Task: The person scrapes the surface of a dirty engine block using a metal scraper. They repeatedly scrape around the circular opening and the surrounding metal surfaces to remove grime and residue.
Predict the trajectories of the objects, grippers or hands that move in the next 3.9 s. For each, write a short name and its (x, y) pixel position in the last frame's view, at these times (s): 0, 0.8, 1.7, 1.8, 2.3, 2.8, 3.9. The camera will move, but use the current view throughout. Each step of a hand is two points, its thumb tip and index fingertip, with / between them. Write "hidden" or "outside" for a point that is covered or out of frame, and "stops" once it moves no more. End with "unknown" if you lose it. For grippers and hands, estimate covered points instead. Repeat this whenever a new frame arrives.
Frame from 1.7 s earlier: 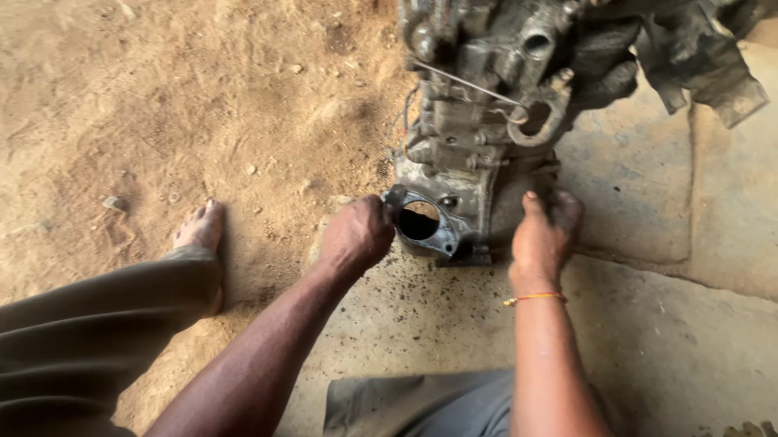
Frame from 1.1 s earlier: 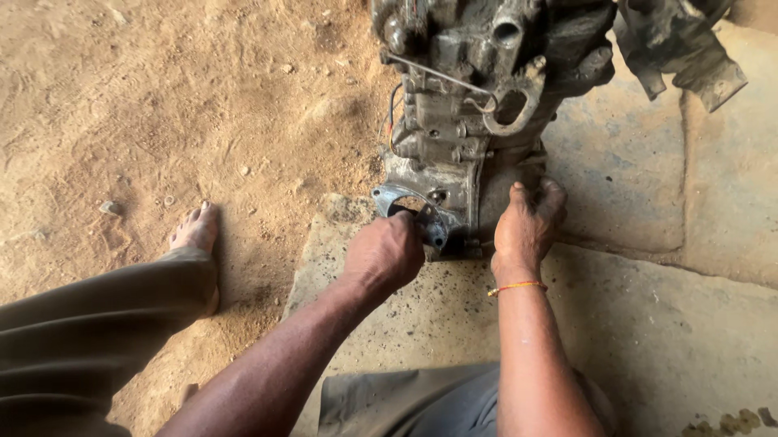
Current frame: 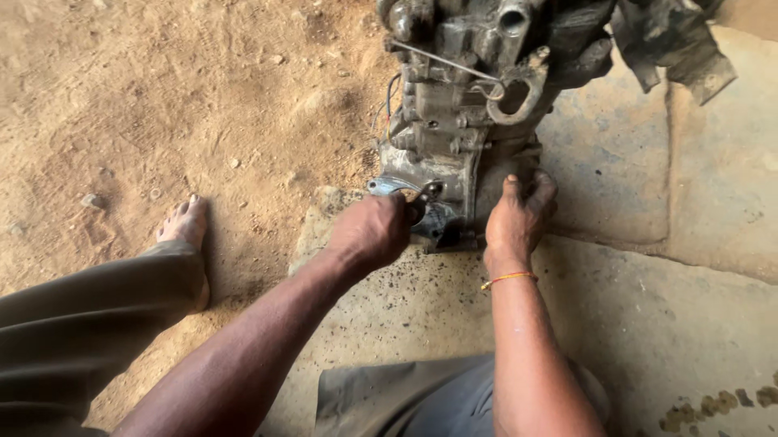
flat metal scraper blade: (417, 203) (417, 198) (424, 218) (424, 219) (413, 232) (396, 205) hidden
left hand: (414, 204)/(393, 237) (415, 205)/(412, 199) (420, 211)/(438, 220) (415, 211)/(443, 217) (407, 237)/(431, 224) (393, 214)/(404, 200) (429, 228)/(437, 237)

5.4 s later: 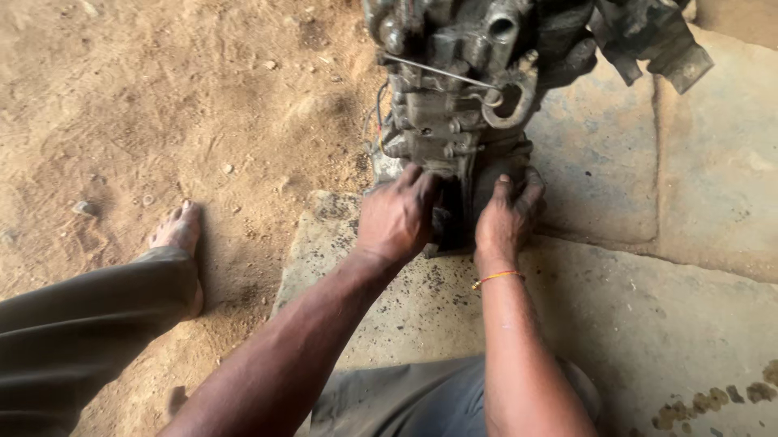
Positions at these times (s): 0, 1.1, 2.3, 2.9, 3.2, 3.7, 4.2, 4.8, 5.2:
flat metal scraper blade: hidden hidden (455, 233) (452, 226) (454, 221) (450, 213) (449, 202) (453, 216) (447, 205)
left hand: (425, 196)/(426, 181) (434, 208)/(436, 192) (417, 220)/(411, 221) (409, 244)/(418, 234) (411, 235)/(419, 226) (415, 245)/(421, 231) (409, 249)/(420, 234) (414, 238)/(417, 228) (400, 218)/(364, 180)
right hand: (503, 178)/(530, 170) (502, 176)/(531, 170) (443, 251)/(459, 212) (451, 244)/(453, 217) (454, 238)/(457, 209) (450, 236)/(454, 196) (449, 229)/(451, 193) (453, 237)/(459, 202) (446, 221)/(448, 183)

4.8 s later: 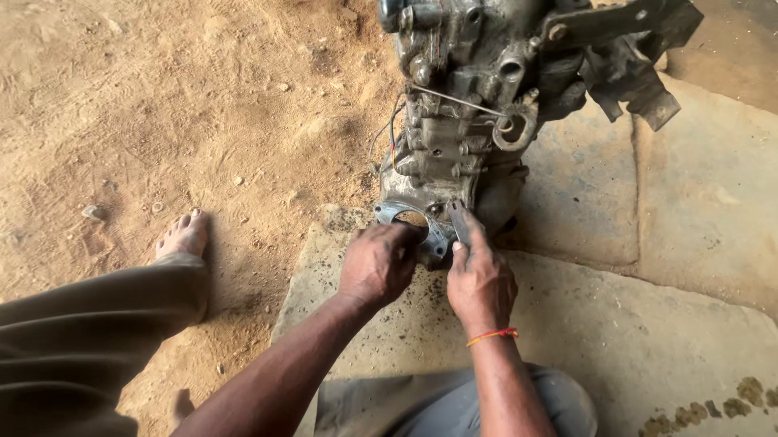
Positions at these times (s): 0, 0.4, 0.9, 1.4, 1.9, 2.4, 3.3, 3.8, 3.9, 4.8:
flat metal scraper blade: (458, 225) (454, 214) (432, 210) (457, 217) (455, 215) (436, 214) (448, 227) (454, 238) (451, 243) (442, 228)
left hand: (420, 244)/(423, 234) (407, 224)/(373, 187) (404, 218)/(383, 191) stops
right hand: (458, 244)/(464, 211) (453, 228)/(456, 193) (438, 226)/(438, 194) (460, 237)/(464, 207) (455, 233)/(454, 194) (438, 240)/(438, 205) (457, 236)/(461, 221) (462, 239)/(448, 228) (461, 245)/(444, 230) (442, 249)/(447, 217)

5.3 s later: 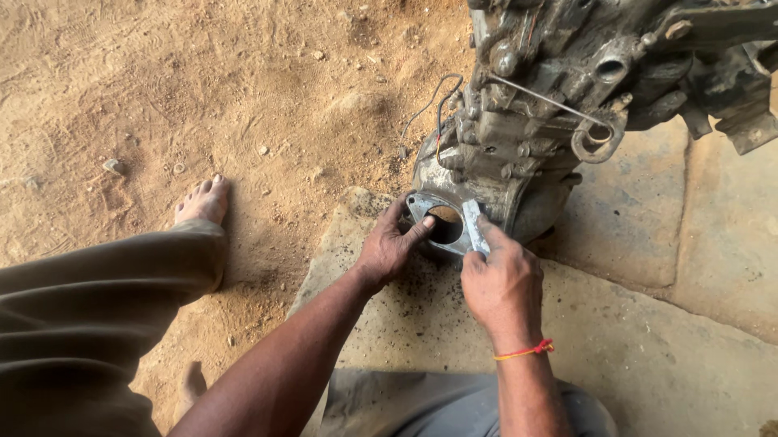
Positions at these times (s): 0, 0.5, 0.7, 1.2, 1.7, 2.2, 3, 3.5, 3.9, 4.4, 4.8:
flat metal scraper blade: (475, 228) (466, 222) (468, 220) (470, 232) (461, 214) (464, 208) (476, 194) (474, 199) (472, 201) (473, 191) (457, 189)
left hand: (436, 219)/(412, 190) (428, 221)/(414, 191) (434, 217)/(411, 190) (425, 232)/(401, 194) (424, 222)/(400, 190) (429, 218)/(401, 183) (422, 225)/(399, 195) stops
right hand: (478, 249)/(482, 216) (469, 248)/(479, 217) (467, 252)/(473, 219) (464, 249)/(472, 219) (465, 239)/(471, 210) (468, 237)/(473, 214) (498, 221)/(486, 187) (484, 225)/(468, 190) (478, 223)/(475, 202) (478, 205)/(481, 190) (468, 201)/(470, 186)

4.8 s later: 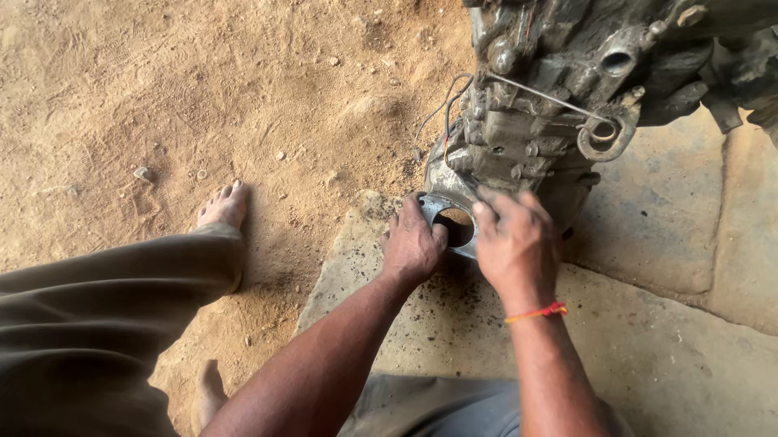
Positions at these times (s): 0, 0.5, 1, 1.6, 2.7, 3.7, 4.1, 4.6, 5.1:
flat metal scraper blade: (470, 193) (482, 192) (471, 221) (461, 221) (485, 200) (478, 205) (485, 210) (455, 232) (479, 226)
right hand: (481, 206)/(484, 190) (493, 207)/(499, 197) (485, 224)/(488, 212) (477, 232)/(480, 216) (494, 219)/(496, 203) (484, 227)/(489, 209) (487, 229)/(489, 210) (469, 245)/(471, 230) (482, 236)/(488, 224)

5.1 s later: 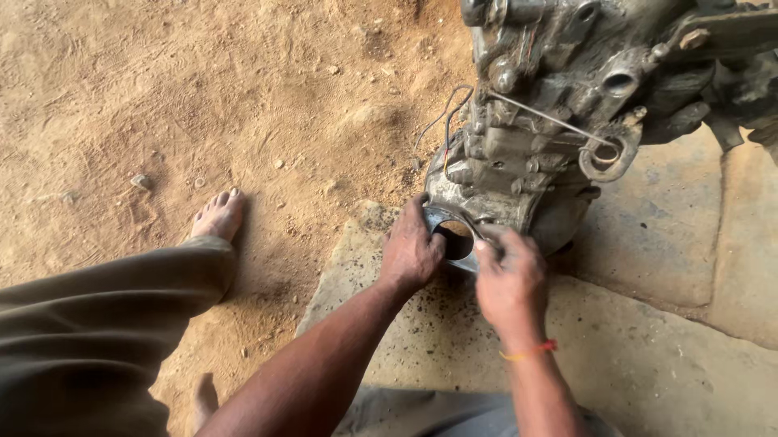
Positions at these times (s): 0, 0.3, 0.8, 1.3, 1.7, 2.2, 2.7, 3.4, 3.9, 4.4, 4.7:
flat metal scraper blade: (479, 233) (465, 222) (487, 230) (470, 260) (470, 245) (472, 231) (470, 232) (464, 224) (461, 219) (456, 218) (453, 217)
right hand: (482, 243)/(488, 231) (475, 234)/(482, 231) (490, 238)/(485, 231) (477, 250)/(467, 249) (467, 262)/(469, 237) (472, 246)/(474, 227) (469, 245)/(468, 227) (464, 241)/(463, 224) (460, 236)/(457, 220) (457, 233)/(454, 218) (454, 230)/(451, 215)

